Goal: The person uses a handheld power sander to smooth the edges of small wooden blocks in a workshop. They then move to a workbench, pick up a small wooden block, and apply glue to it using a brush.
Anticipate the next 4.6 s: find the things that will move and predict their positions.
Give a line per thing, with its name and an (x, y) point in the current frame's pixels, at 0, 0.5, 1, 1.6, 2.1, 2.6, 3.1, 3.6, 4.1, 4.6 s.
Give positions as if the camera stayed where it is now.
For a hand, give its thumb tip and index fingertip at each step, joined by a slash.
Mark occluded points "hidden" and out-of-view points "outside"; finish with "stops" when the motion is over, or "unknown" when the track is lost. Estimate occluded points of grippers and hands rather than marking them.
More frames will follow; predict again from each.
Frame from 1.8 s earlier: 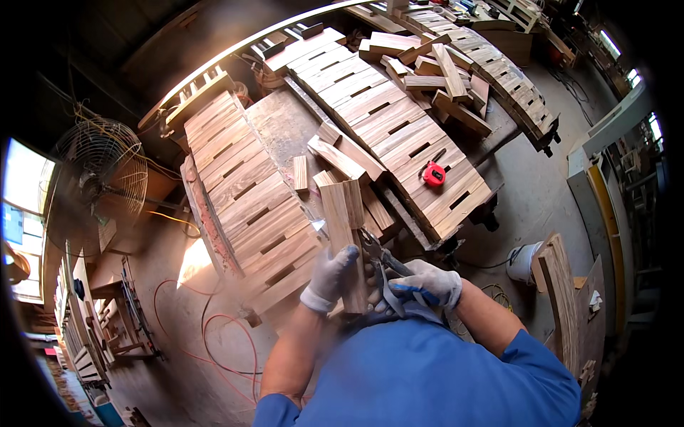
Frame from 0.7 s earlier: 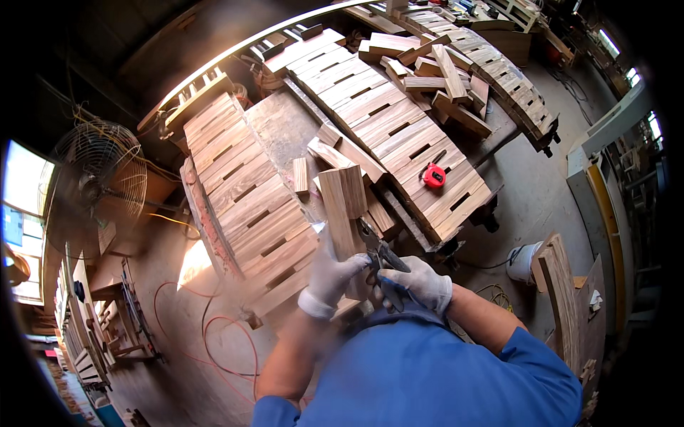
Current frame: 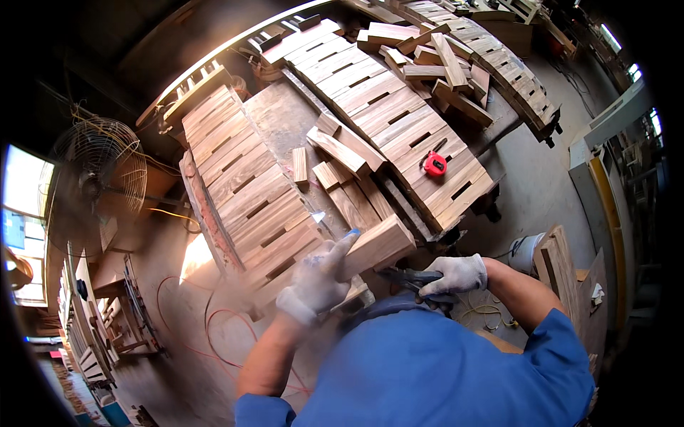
pliers: (409, 278) (422, 287) (398, 261) (399, 253) (399, 253) (400, 255) (412, 239) (417, 234) (417, 233) (413, 249)
stepped wooden block: (363, 253) (370, 274) (362, 236) (361, 234) (361, 235) (365, 234) (355, 237) (355, 239) (353, 237) (337, 224)
left hand: (345, 275)/(357, 235) (353, 295)/(367, 255) (373, 273)/(368, 246) (370, 267)/(360, 236) (376, 269)/(360, 236) (371, 278)/(369, 245) (357, 273)/(343, 234) (347, 269)/(341, 231) (337, 264)/(331, 227) (316, 240)/(322, 207)
right hand: (421, 296)/(423, 303) (435, 305)/(436, 300) (406, 285)/(408, 284) (410, 274)/(401, 258) (412, 273)/(400, 257) (415, 262)/(411, 247) (413, 262)/(412, 264) (424, 260)/(419, 236) (431, 251)/(430, 231) (419, 270)/(408, 274)

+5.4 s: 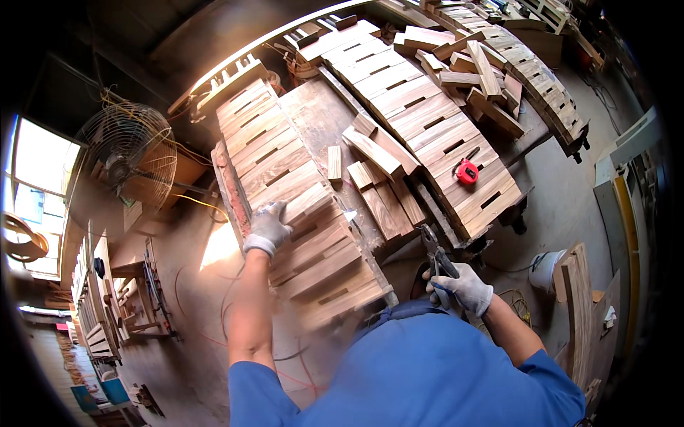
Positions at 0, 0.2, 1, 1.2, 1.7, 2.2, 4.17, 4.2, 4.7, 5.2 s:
pliers: (438, 259) (435, 261) (453, 252) (449, 238) (437, 252) (424, 273) (420, 278) (420, 279) (420, 259) (416, 248)
stepped wooden block: (372, 151) (372, 151) (366, 150) (367, 156) (358, 194) (347, 203) (418, 256) (420, 245) (351, 206) (361, 206)
left hand: (290, 227)/(283, 202) (301, 214)/(293, 194) (390, 159)/(378, 166) (370, 163)/(370, 164) (357, 191)/(371, 185) (350, 197)/(357, 185) (412, 264)/(434, 220) (409, 256)/(428, 212) (355, 199)/(354, 194) (384, 215)/(372, 203)
right hand: (434, 279)/(429, 278) (432, 275)/(427, 273) (448, 258)/(443, 259) (450, 238)/(439, 240) (437, 277)/(432, 277) (434, 299)/(427, 283) (418, 288)/(414, 271) (422, 288)/(420, 274) (432, 275)/(432, 261) (441, 264)/(438, 235)

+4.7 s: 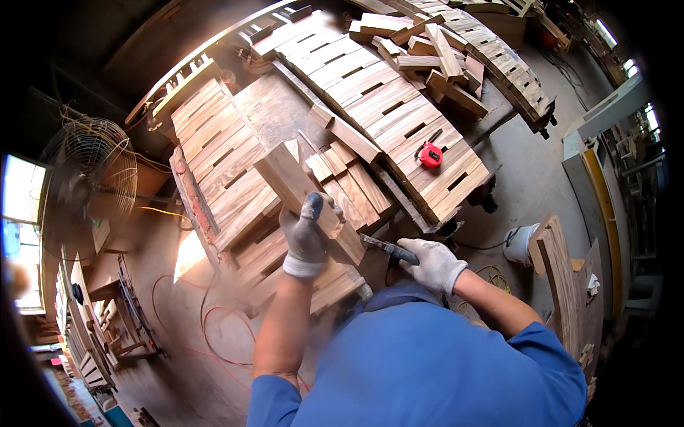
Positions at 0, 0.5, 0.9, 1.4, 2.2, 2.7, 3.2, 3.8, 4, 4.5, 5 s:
pliers: (390, 249) (384, 239) (384, 241) (397, 261) (403, 250) (405, 253) (412, 258) (419, 256) (413, 243) (398, 241) (402, 243)
stepped wooden block: (309, 203) (321, 202) (334, 203) (371, 226) (276, 233) (267, 232) stops
stepped wooden block: (346, 133) (346, 133) (346, 133) (346, 133) (346, 133) (346, 133) (346, 136) (349, 142) (350, 173) (361, 209) (368, 209)
left hand: (314, 195)/(313, 189) (346, 208)/(333, 196) (359, 214)/(337, 199) (378, 236)/(363, 194) (270, 237)/(255, 207) (307, 216)/(301, 203) (365, 160)/(362, 167) (361, 167)/(361, 164) (356, 201)/(364, 178) (378, 238)/(356, 218) (383, 238)/(359, 217)
right hand: (404, 264)/(402, 249) (412, 252)/(406, 223) (415, 249)/(411, 232) (401, 283)/(408, 281) (405, 271)/(408, 272) (405, 273)/(410, 277) (409, 276)/(412, 281) (416, 270)/(414, 270) (409, 258)/(407, 261) (400, 265)/(401, 264) (401, 266)/(396, 267)

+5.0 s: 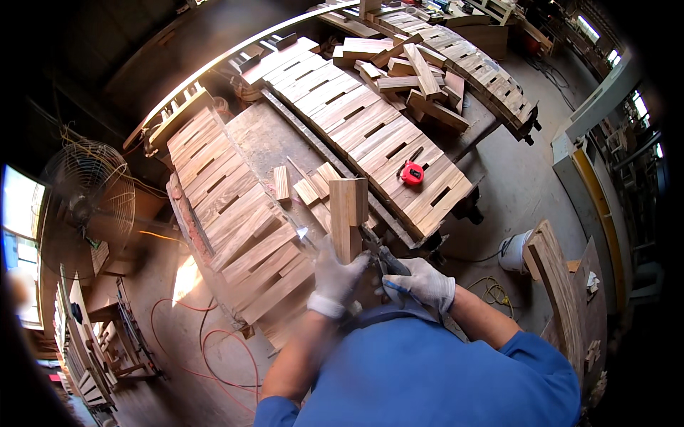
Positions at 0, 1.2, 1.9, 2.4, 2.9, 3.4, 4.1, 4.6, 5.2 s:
pliers: (386, 257) (413, 287) (411, 251) (413, 230) (412, 228) (409, 233) (403, 264) (392, 272) (401, 266)
stepped wooden block: (347, 226) (367, 265) (343, 252) (352, 250) (348, 243) (343, 240) (254, 217) (244, 234) (243, 236)
left hand: (367, 253)/(344, 236) (341, 281)/(353, 252) (344, 293)/(356, 259) (356, 293)/(347, 254) (346, 277)/(333, 243) (326, 261)/(317, 231) (260, 244)/(242, 227) (220, 235)/(225, 217) (357, 244)/(322, 237)
right hand: (385, 279)/(382, 281) (425, 301)/(431, 299) (423, 275)/(410, 267) (424, 248)/(421, 231) (425, 247)/(424, 225) (418, 257)/(422, 244) (402, 283)/(397, 281) (393, 294)/(391, 291) (399, 282)/(393, 273)

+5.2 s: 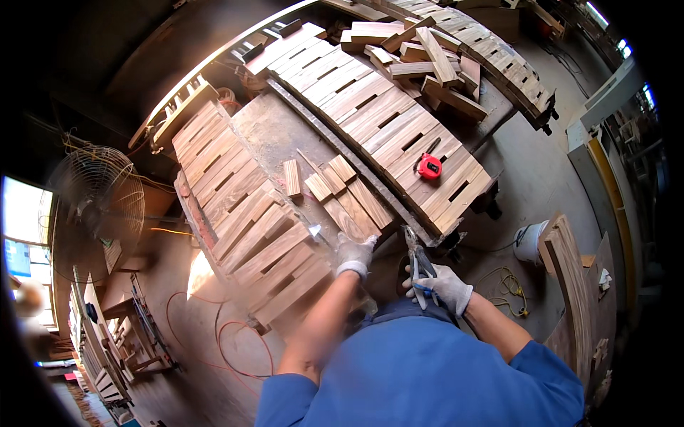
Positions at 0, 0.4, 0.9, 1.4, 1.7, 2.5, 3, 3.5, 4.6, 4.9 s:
pliers: (418, 264) (418, 266) (436, 253) (439, 259) (445, 258) (438, 261) (421, 248) (405, 260) (403, 264) (401, 266)
stepped wooden block: (335, 209) (331, 201) (330, 199) (332, 200) (332, 200) (340, 206) (354, 254) (358, 254) (366, 251) (365, 251)
left hand: (373, 239)/(337, 231) (356, 242)/(328, 229) (352, 226)/(319, 215) (354, 238)/(339, 210) (353, 232)/(336, 212) (336, 238)/(334, 226) (349, 257)/(383, 224) (360, 251)/(370, 239) (365, 244)/(377, 241) (364, 244)/(379, 242)
right hand: (415, 282)/(410, 270) (416, 284)/(412, 276) (434, 259)/(424, 259) (438, 267)/(432, 268) (440, 271)/(433, 269) (434, 277)/(427, 275) (422, 272)/(412, 266) (410, 286)/(405, 285) (406, 281)/(399, 282) (409, 279)/(391, 278)

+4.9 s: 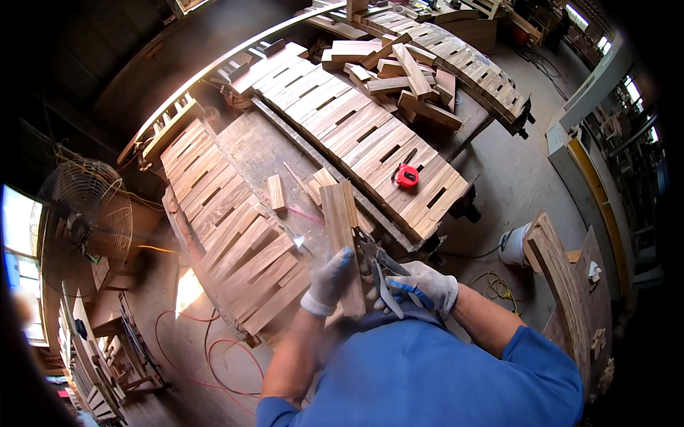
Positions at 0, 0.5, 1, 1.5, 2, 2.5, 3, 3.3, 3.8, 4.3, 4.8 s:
pliers: (382, 269) (378, 264) (381, 268) (382, 267) (398, 262) (412, 257) (414, 238) (406, 239) (403, 243) (407, 245) (384, 246)
stepped wooden block: (343, 248) (341, 245) (342, 246) (336, 227) (340, 264) (309, 267) (340, 261) (343, 262) (338, 259) (337, 258) (339, 235)
left hand: (345, 249)/(359, 248) (343, 247)/(359, 248) (345, 249)/(359, 244) (361, 245)/(350, 230) (346, 286)/(343, 243) (313, 288)/(308, 246) (344, 286)/(331, 244) (341, 287)/(329, 242) (340, 282)/(325, 240) (336, 282)/(323, 235) (359, 263)/(321, 231)
right hand: (390, 280)/(373, 281) (379, 278)/(370, 277) (387, 274)/(370, 282) (373, 288)/(368, 290) (402, 309)/(408, 312) (433, 276)/(435, 272) (420, 257)/(413, 243) (419, 256)/(414, 237) (424, 257)/(420, 236) (423, 263)/(419, 248) (397, 267)/(378, 277)

